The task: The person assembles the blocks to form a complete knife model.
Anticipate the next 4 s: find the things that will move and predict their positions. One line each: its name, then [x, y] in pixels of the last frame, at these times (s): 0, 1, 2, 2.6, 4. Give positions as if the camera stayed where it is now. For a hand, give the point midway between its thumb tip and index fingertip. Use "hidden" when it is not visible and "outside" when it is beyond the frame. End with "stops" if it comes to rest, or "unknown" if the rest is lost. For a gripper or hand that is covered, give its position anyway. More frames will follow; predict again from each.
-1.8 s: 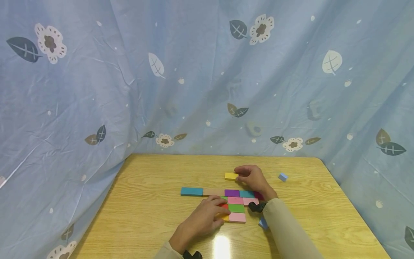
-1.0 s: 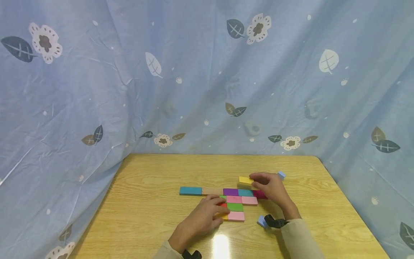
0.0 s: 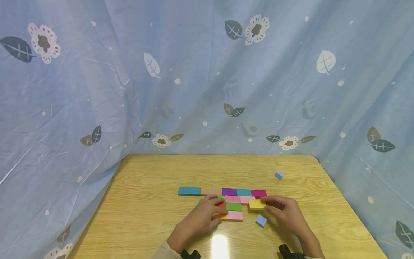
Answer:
yellow rectangular block: [257, 205] [249, 208] stops
right hand: [264, 205] [254, 209] [269, 192] [278, 213] [268, 219]

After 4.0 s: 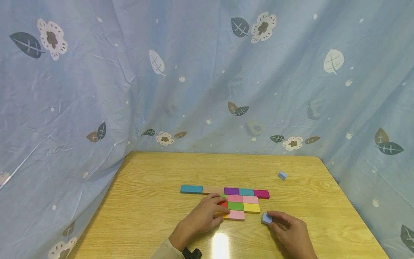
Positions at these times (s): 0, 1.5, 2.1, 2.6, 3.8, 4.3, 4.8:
small light blue block: [267, 219] [264, 201] stops
right hand: [271, 220] [266, 202] [265, 202] [265, 200] [286, 177] stops

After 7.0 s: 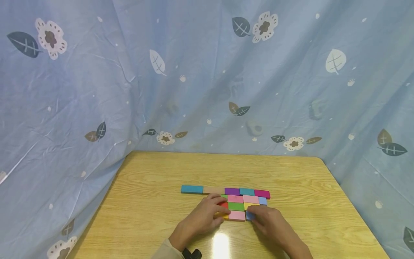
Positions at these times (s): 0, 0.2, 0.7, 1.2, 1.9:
right hand: [250, 218] [250, 218] [250, 218] [247, 198] [247, 199]

